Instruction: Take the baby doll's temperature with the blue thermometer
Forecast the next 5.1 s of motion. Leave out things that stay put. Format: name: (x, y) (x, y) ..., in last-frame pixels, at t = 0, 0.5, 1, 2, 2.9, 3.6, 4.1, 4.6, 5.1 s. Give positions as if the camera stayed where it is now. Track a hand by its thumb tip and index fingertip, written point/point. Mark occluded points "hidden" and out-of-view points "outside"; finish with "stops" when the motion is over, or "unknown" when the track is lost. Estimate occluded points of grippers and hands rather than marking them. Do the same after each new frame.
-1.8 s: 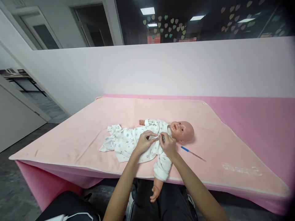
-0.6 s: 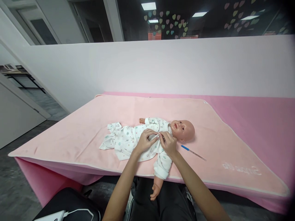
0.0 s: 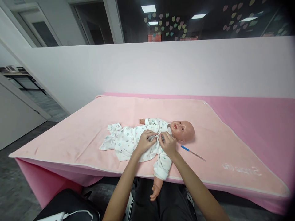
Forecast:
left hand: (157, 137)/(161, 135) (156, 137)/(158, 137) (154, 136)/(156, 134) (148, 146)/(148, 141) (148, 144)/(149, 140) (146, 143)/(148, 142) (142, 144)/(143, 141) (148, 143)/(149, 139) (144, 143)/(145, 144)
right hand: (161, 135)/(160, 136) (160, 136)/(159, 136) (159, 138)/(159, 135) (152, 144)/(148, 140) (152, 141)/(150, 139) (153, 141)/(150, 139) (153, 140)/(152, 139) (154, 139)/(154, 136) (201, 159)/(201, 154)

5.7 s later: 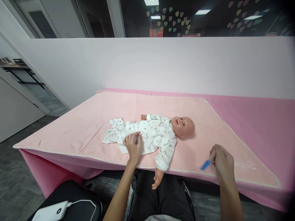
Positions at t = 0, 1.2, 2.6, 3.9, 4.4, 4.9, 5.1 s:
blue-tipped thermometer: (209, 161) (205, 158) (190, 146) (216, 155) (202, 151) (194, 149) (192, 149)
left hand: (140, 136)/(141, 134) (140, 137)/(142, 137) (140, 137)/(142, 137) (140, 137)/(143, 137) (143, 136)/(146, 134) (170, 129)/(170, 126) (169, 131)/(169, 129)
right hand: (214, 145)/(214, 155) (201, 138)/(204, 154) (199, 134)/(205, 151) (198, 138)/(203, 155) unknown

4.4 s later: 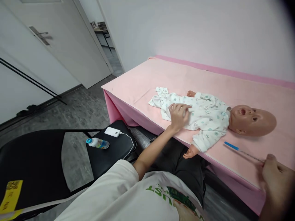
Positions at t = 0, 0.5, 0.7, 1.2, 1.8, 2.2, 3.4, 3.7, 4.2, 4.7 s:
blue-tipped thermometer: (263, 156) (244, 149) stops
left hand: (187, 109)/(190, 108) (223, 114)/(224, 110) (221, 116)/(222, 114) (215, 114)/(218, 112) (205, 112)/(209, 110) (205, 113)/(207, 111) (200, 112)/(200, 110) (190, 111)/(192, 110) (190, 112)/(193, 112) (192, 112)/(194, 114)

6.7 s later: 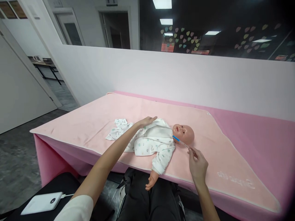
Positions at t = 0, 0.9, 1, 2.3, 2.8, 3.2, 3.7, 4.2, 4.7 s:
left hand: (158, 117)/(154, 123) (149, 121)/(154, 119) (142, 119)/(150, 116) (151, 120)/(149, 124) stops
right hand: (193, 152)/(191, 150) (167, 121)/(166, 123) (169, 121)/(168, 123) (191, 129)/(185, 129) (199, 129)/(195, 128) (193, 127)/(188, 125) (192, 127)/(188, 125) (192, 127)/(188, 124) (192, 128)/(190, 123)

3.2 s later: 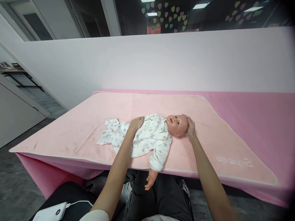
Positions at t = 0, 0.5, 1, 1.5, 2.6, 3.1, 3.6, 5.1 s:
left hand: (144, 117)/(143, 120) (143, 117)/(144, 120) (143, 117)/(144, 121) (144, 117)/(144, 120) (144, 117)/(144, 121) (144, 117)/(144, 121) (144, 117)/(144, 121) (150, 113)/(152, 112)
right hand: (188, 117)/(183, 116) (187, 117)/(183, 116) (187, 118)/(183, 115) (186, 119)/(184, 114) (183, 120)/(185, 113) (193, 117)/(187, 114) (190, 118)/(187, 113) (156, 121)/(153, 120)

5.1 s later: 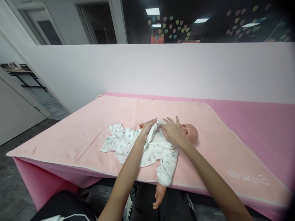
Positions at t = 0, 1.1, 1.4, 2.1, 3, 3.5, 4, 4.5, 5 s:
blue-tipped thermometer: hidden (187, 142) (200, 159) stops
left hand: (158, 120)/(159, 119) (169, 132)/(168, 132) (168, 133)/(169, 131) (166, 132)/(167, 130) (168, 137)/(170, 135) (168, 136)/(170, 134) stops
right hand: (163, 129)/(161, 127) (204, 150)/(197, 148) (215, 167)/(213, 164) (171, 135)/(166, 131) (168, 138)/(167, 134) stops

